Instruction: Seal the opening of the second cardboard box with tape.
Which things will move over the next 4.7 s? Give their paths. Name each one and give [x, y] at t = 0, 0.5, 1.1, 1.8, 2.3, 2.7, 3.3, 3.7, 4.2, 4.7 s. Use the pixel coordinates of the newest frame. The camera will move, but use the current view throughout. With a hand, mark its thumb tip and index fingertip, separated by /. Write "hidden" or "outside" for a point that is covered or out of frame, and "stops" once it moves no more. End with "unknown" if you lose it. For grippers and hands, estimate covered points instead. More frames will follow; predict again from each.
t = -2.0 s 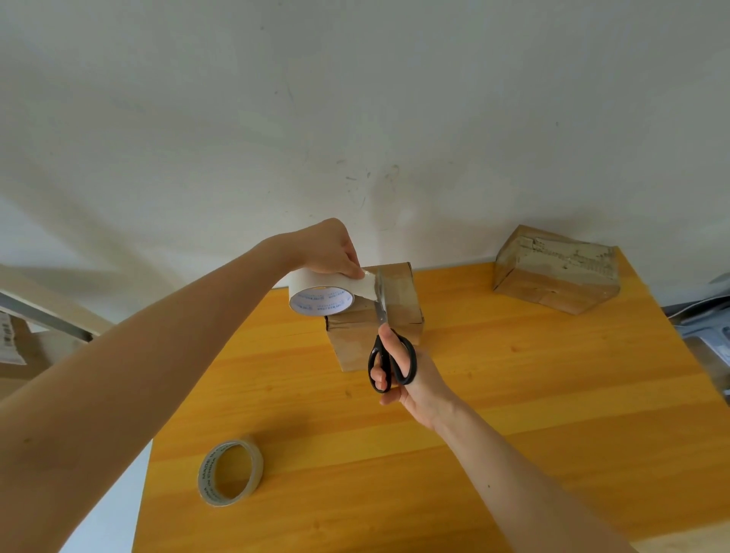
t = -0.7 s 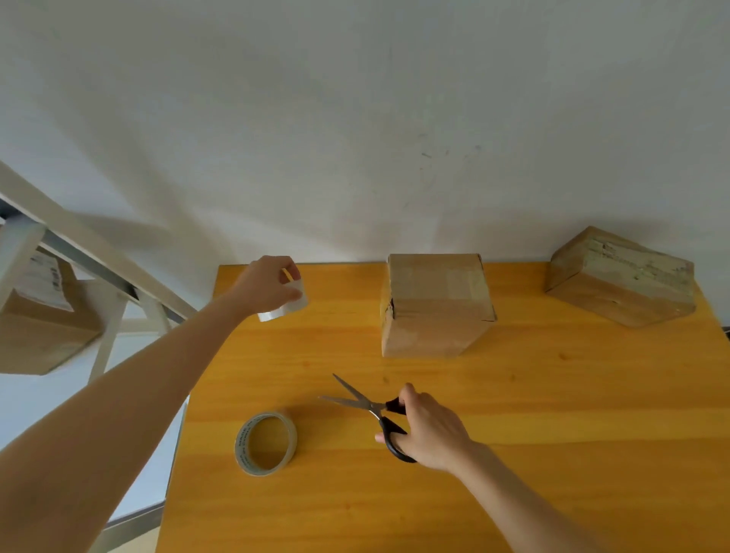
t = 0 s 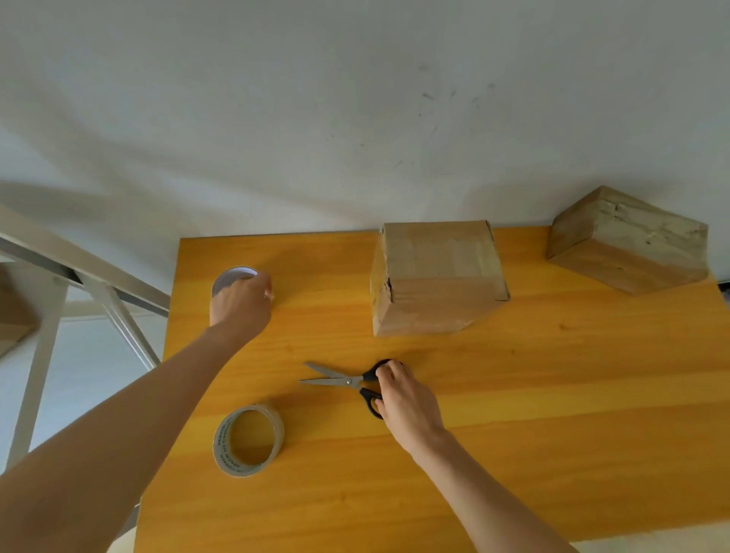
large plain cardboard box: [437, 277] [437, 277] [438, 277] [364, 279] [360, 273] [398, 280] [408, 282] [485, 286] [588, 282] [586, 285]
left hand: [260, 292]/[266, 289] [317, 261]/[311, 241] [446, 268]/[439, 226] [371, 226]/[334, 213] [354, 217]/[339, 199] [363, 233]/[347, 207] [373, 316]/[379, 277] [416, 315]/[467, 277] [536, 284]/[597, 257] [536, 272]/[549, 233]
right hand: [382, 422]/[383, 390] [415, 326]/[419, 311] [461, 264]/[489, 227] [364, 278]/[373, 232] [407, 276]/[431, 246] [463, 274]/[463, 246] [441, 318]/[407, 272] [515, 325]/[497, 278] [609, 316]/[599, 268] [599, 285]/[598, 246]

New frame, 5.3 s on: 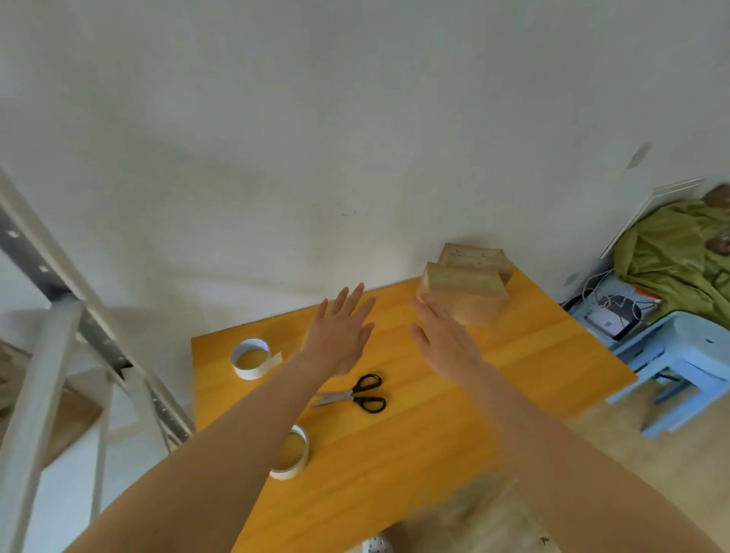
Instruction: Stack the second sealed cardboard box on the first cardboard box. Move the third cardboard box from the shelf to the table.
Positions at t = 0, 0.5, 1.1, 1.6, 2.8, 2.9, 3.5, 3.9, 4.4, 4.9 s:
small cardboard box with white label: [46, 410] [46, 410] [46, 410] [46, 410] [46, 410] outside outside outside outside outside
left hand: [371, 320]/[371, 290] [373, 479]/[378, 422] outside unknown
right hand: [410, 321]/[413, 293] [428, 463]/[434, 411] outside outside outside outside outside outside outside outside

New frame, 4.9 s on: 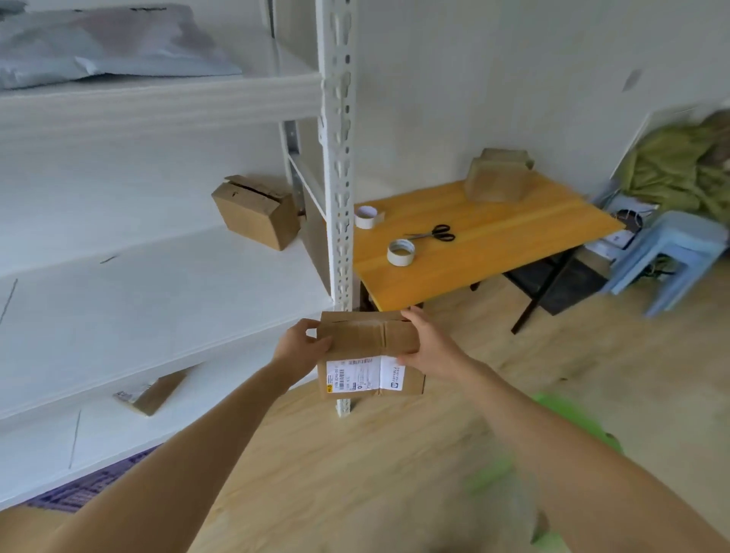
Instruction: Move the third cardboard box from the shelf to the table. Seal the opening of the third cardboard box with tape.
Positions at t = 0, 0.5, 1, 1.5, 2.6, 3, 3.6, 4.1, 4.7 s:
small cardboard box with white label: [370, 353] [463, 294] [458, 228] [445, 198] [434, 189] [435, 186] [436, 186] [437, 184] [441, 180]
left hand: [328, 337]/[323, 325] [437, 278]/[426, 270] [434, 216]/[428, 211] [424, 190]/[417, 187] [421, 190]/[408, 186] [439, 200]/[428, 185] [427, 202]/[428, 187] [425, 192]/[430, 182] [424, 251]/[413, 250]
right hand: [394, 359]/[403, 308] [489, 295]/[490, 258] [477, 230]/[479, 201] [461, 200]/[461, 174] [448, 199]/[442, 177] [448, 202]/[439, 182] [445, 197]/[438, 186] [445, 189]/[444, 183] [424, 232]/[416, 230]

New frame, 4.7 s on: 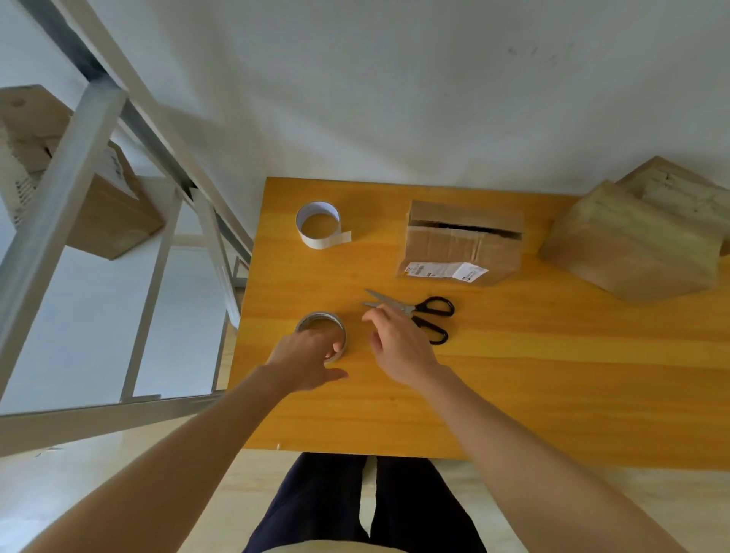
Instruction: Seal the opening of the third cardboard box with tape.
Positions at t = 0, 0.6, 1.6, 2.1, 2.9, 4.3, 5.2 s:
clear tape roll with printed core: [321, 336] [323, 326] [380, 228] [396, 223] [388, 214] [381, 214] [370, 208]
left hand: [348, 370]/[337, 349] [311, 347]/[334, 334] [376, 256]/[376, 252] [392, 237]/[394, 231] [414, 210]/[381, 219] [412, 201]/[388, 210] [410, 193]/[389, 199]
right hand: [372, 330]/[364, 314] [342, 308]/[343, 297] [415, 198]/[408, 203] [425, 196]/[456, 171] [476, 189]/[478, 185] [507, 208]/[507, 208] [491, 199]/[490, 202]

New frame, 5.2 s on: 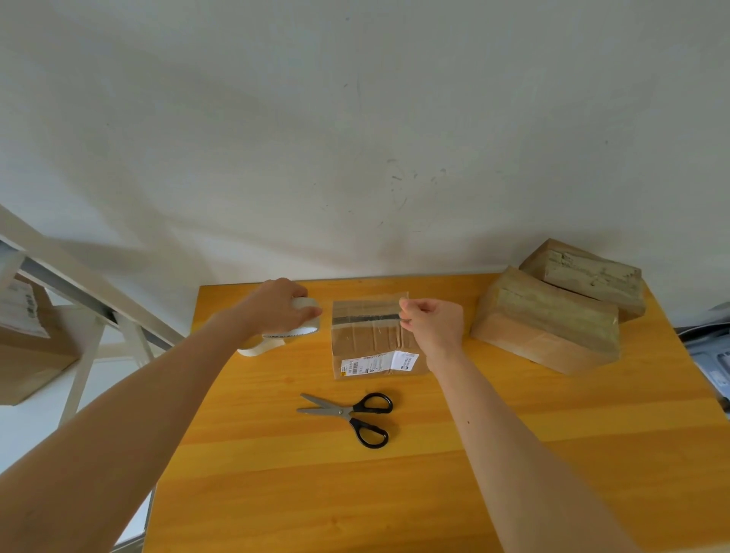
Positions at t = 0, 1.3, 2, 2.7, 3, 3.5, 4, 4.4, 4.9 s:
clear tape roll with printed core: [291, 319] [297, 325] [296, 335] [296, 337] [295, 332] [298, 335] [300, 349] [301, 348] [298, 354]
left hand: [323, 304]/[305, 311] [330, 312]/[309, 319] [327, 325]/[304, 329] [323, 327]/[303, 333] [323, 322]/[298, 330] [323, 323]/[303, 332] [322, 338]/[312, 346] [326, 337]/[320, 343] [318, 345]/[326, 332]
right hand: [401, 302]/[402, 303] [404, 308]/[404, 321] [396, 317]/[402, 330] [323, 354]/[329, 312] [324, 351]/[331, 309] [354, 348]/[367, 306] [361, 349]/[369, 310] [362, 348]/[369, 310] [362, 354]/[370, 313]

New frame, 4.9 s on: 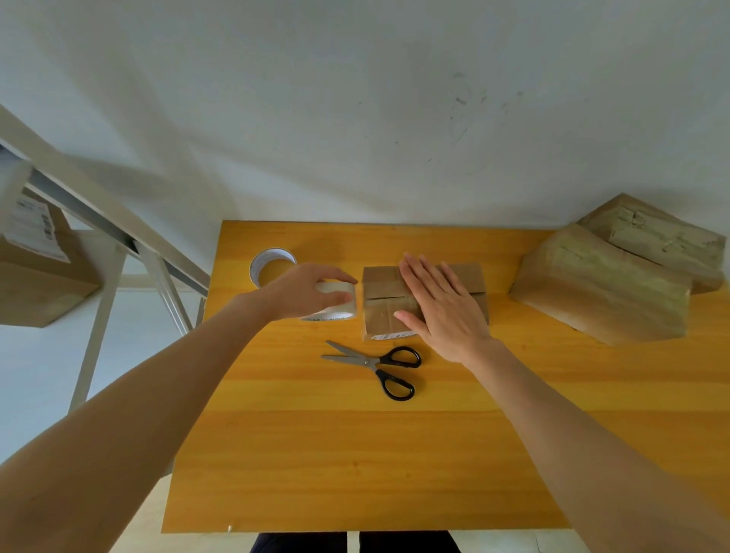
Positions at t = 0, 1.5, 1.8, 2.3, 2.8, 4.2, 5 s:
clear tape roll with printed core: [328, 301] [325, 305] [325, 306] [321, 306] [323, 306] [281, 324] [282, 335]
black-handled scissors: [375, 363] [379, 380] [376, 385] [361, 355] [363, 344] [361, 398] [360, 401]
left hand: [351, 294]/[359, 280] [351, 298]/[361, 288] [350, 295]/[362, 286] [352, 295]/[355, 274] [352, 294]/[351, 277] [293, 338]/[293, 333] [374, 294]/[372, 279]
right hand: [397, 307]/[408, 264] [386, 396]/[401, 378] [350, 393]/[379, 408] [342, 344]/[352, 386] [342, 345]/[366, 372] [361, 408]/[386, 386] [403, 336]/[411, 311]

